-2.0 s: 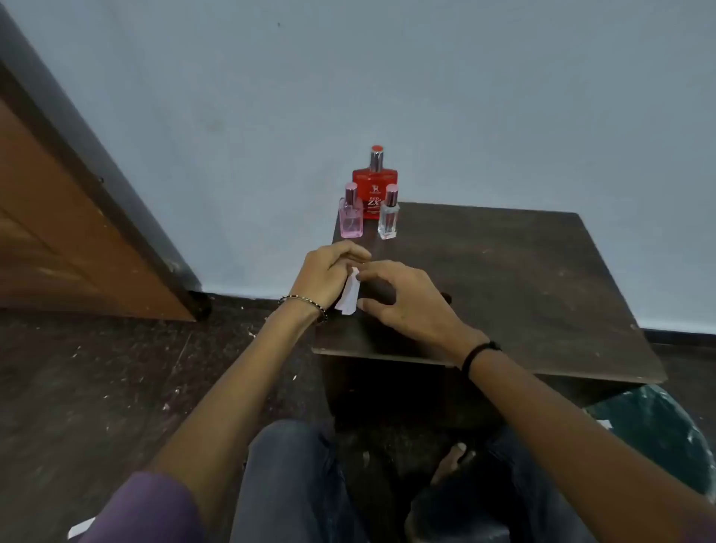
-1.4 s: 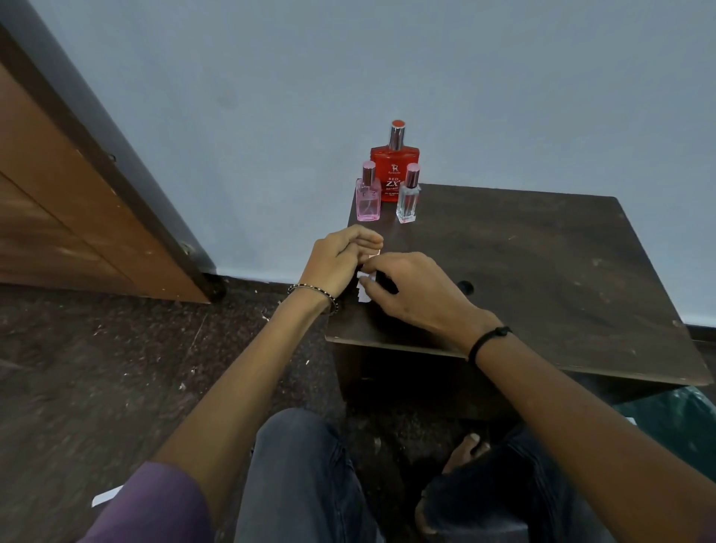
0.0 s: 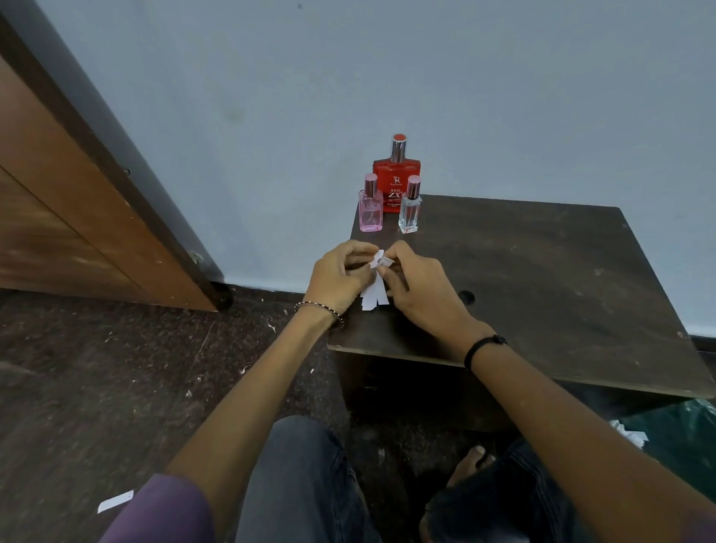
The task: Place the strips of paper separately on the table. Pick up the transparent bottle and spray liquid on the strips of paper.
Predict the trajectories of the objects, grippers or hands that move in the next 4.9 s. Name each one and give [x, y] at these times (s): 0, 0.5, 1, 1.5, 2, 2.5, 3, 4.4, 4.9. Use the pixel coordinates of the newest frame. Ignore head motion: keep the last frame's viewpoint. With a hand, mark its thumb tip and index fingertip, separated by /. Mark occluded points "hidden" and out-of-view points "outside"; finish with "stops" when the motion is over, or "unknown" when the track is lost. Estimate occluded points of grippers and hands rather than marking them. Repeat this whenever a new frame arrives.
clear glass perfume bottle: [409, 214] [409, 214] [409, 214] [409, 214] [409, 214] [409, 214] [409, 214] [501, 252] [491, 255]
metallic pink cap of clear bottle: [413, 187] [413, 187] [413, 187] [413, 187] [413, 187] [413, 187] [413, 187] [437, 204] [432, 207]
white paper strip: [381, 260] [382, 264] [382, 255] [382, 255] [431, 262] [426, 260] [422, 270] [464, 231] [457, 234]
stack of white paper strips: [375, 289] [370, 288] [370, 285] [368, 282] [367, 279] stops
left hand: [373, 271]/[375, 255] [373, 266]/[367, 262] [372, 260]/[371, 257] [367, 277]/[369, 255] [388, 246]/[389, 246] [409, 247]/[409, 237] [403, 244]/[415, 237] [451, 193]/[468, 200] [445, 194]/[460, 202]
right hand: [380, 266]/[385, 266] [377, 270]/[380, 254] [385, 258]/[379, 259] [383, 259]/[380, 255] [433, 273]/[423, 256] [450, 249]/[438, 236] [396, 212]/[419, 203] [497, 231]/[476, 219] [492, 226]/[469, 224]

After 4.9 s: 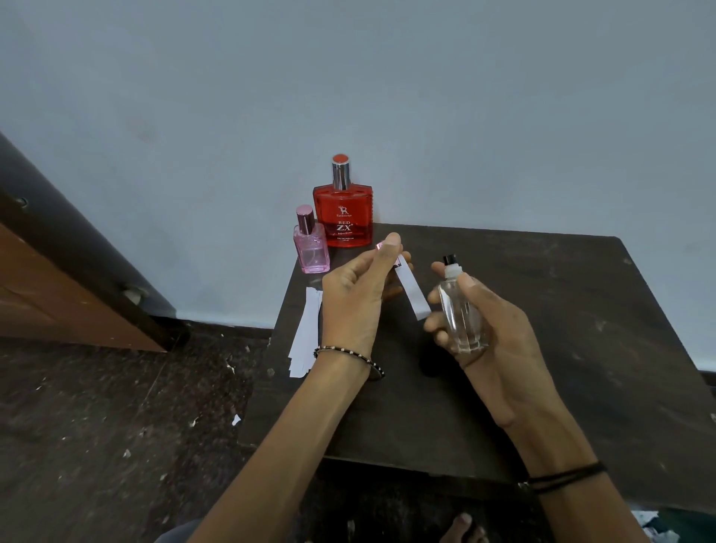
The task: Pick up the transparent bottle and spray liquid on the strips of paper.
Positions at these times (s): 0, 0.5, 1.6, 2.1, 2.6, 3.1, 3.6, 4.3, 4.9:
clear glass perfume bottle: [460, 312] [471, 316] [435, 320] [435, 321] [468, 308] [436, 315] [424, 298] [456, 278] [497, 265]
metallic pink cap of clear bottle: [384, 247] [389, 249] [400, 258] [398, 259] [392, 255] [397, 263] [408, 260] [444, 230] [493, 218]
white paper strip: [412, 288] [418, 289] [408, 297] [409, 296] [417, 295] [410, 300] [414, 254] [437, 284] [447, 269]
left hand: [395, 234]/[413, 246] [402, 239]/[415, 249] [413, 252]/[418, 265] [412, 253]/[419, 267] [404, 248]/[414, 260] [396, 243]/[412, 257] [407, 247]/[424, 261] [413, 231]/[434, 253] [434, 248]/[438, 233]
right hand: [458, 278]/[430, 272] [461, 284]/[438, 254] [407, 315]/[414, 279] [407, 314]/[413, 282] [441, 308]/[469, 285] [431, 299]/[434, 284] [431, 297]/[441, 287] [466, 282]/[468, 269] [504, 270]/[513, 256]

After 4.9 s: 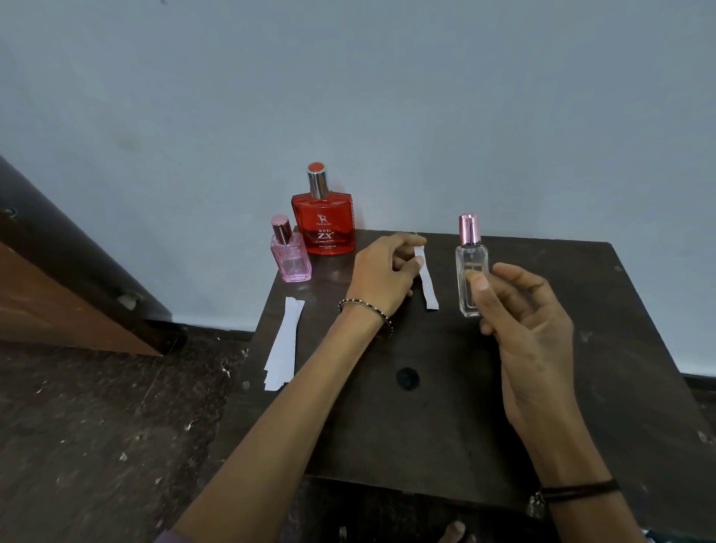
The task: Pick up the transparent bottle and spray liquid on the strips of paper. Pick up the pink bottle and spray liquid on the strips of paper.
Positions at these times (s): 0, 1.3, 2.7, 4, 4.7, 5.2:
clear glass perfume bottle: [473, 278] [425, 234] stops
metallic pink cap of clear bottle: [469, 228] [428, 207] stops
white paper strip: hidden hidden hidden [286, 325] [310, 309] [283, 329]
left hand: [416, 257]/[421, 241] [419, 260]/[419, 260] [307, 281]/[312, 287] [284, 318]/[296, 303] [298, 287]/[310, 304] [278, 303]/[277, 294]
right hand: [479, 283]/[492, 266] [424, 244]/[430, 222] [307, 356]/[309, 329] [300, 330]/[293, 321] [305, 324]/[298, 309] [291, 272]/[314, 240]

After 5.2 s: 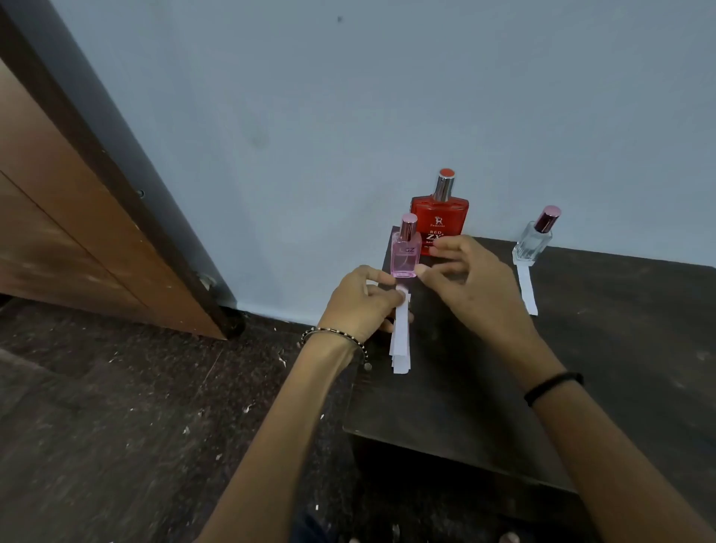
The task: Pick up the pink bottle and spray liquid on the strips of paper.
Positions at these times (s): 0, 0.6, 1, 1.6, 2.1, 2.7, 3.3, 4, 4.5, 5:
pink perfume bottle: [405, 255] [453, 270] [547, 331] [579, 336] [590, 334] [574, 341] [567, 343] [598, 335] [623, 330] [573, 332]
metallic pink cap of pink bottle: [408, 226] [462, 237] [543, 279] [564, 291] [519, 263] [530, 268] [545, 282] [534, 273] stops
white paper strip: [402, 318] [405, 313] [508, 306] [507, 305] [506, 303] [531, 313] [534, 324] [535, 311] [539, 315] [533, 321]
left hand: [399, 294]/[397, 286] [392, 277]/[417, 283] [499, 262]/[518, 266] [553, 284]/[560, 286] [519, 249]/[514, 262] [532, 263]/[520, 268] [547, 277]/[537, 282] [534, 267]/[526, 275] [536, 267]/[529, 273] [531, 261]/[522, 272]
right hand: [417, 266]/[433, 239] [448, 266]/[465, 252] [545, 307]/[536, 296] [579, 313]/[558, 299] [607, 300]/[560, 288] [545, 330]/[556, 285] [529, 333]/[545, 299] [554, 330]/[605, 297] [621, 311]/[609, 312] [575, 314]/[558, 301]

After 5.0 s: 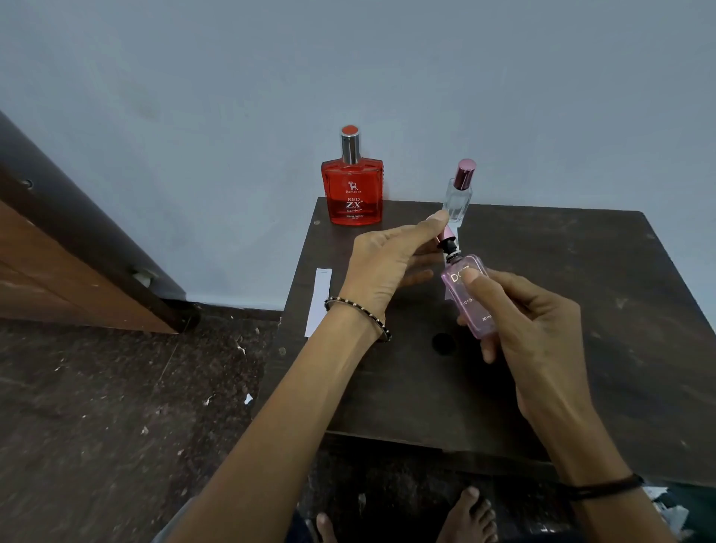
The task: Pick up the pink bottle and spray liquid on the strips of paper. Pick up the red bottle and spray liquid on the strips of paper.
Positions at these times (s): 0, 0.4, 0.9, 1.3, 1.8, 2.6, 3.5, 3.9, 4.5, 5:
pink perfume bottle: [472, 294] [470, 279] [500, 280] [545, 265] [580, 264] [563, 206] [521, 206] stops
metallic pink cap of pink bottle: [444, 231] [456, 230] [490, 230] [546, 210] [588, 207] [565, 157] [537, 173] stops
white paper strip: [447, 286] [458, 284] [472, 282] [482, 280] [507, 259] stops
left hand: [443, 221]/[440, 234] [456, 226]/[460, 243] [491, 227]/[488, 244] [483, 251]/[490, 243] [499, 235]/[504, 230] [506, 243]/[515, 225] [502, 243]/[509, 224] [499, 250]/[511, 235] [337, 270]/[347, 267] [310, 287]/[324, 269]
right hand: [477, 274]/[468, 262] [478, 277]/[492, 254] [512, 275]/[523, 257] [561, 262]/[563, 243] [599, 260]/[602, 244] [561, 199]/[577, 179] [516, 227]/[528, 194] [536, 263]/[552, 221] [365, 324]/[371, 305] [310, 325]/[316, 294]

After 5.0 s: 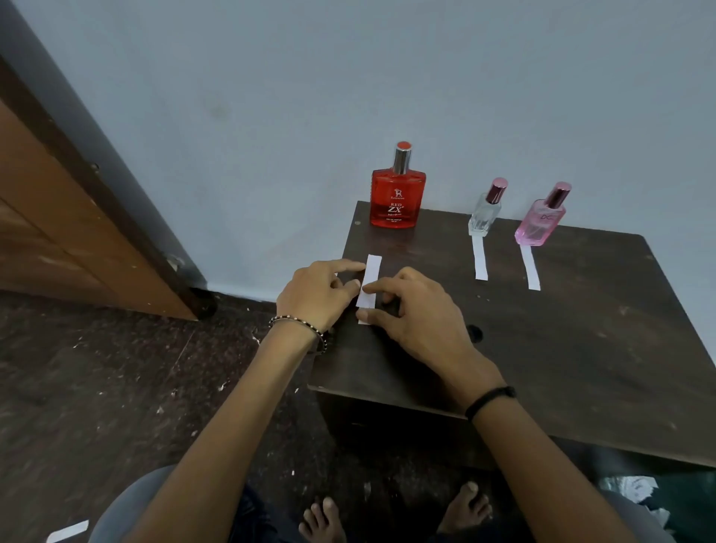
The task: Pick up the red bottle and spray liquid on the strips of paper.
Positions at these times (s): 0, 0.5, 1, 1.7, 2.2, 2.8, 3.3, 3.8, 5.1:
large red perfume bottle: [397, 198] [397, 198] [397, 198] [397, 198] [397, 198] [397, 198] [397, 198] [405, 208] [478, 300]
white paper strip: [369, 282] [367, 287] [372, 284] [383, 279] [402, 264] [393, 273] [376, 275] [369, 269] hidden
left hand: [356, 277]/[368, 262] [355, 272]/[359, 268] [366, 291]/[359, 288] [366, 288]/[367, 271] [370, 279]/[364, 277] [375, 253]/[379, 242] [358, 255]/[372, 246] [358, 254]/[363, 240] [473, 230]/[477, 254]
right hand: [358, 309]/[362, 283] [368, 280]/[363, 278] [371, 283]/[373, 287] [386, 285]/[371, 276] [389, 264]/[389, 259] [402, 282]/[385, 255] [382, 219]/[429, 184] [386, 213]/[411, 192] [465, 294]/[475, 267]

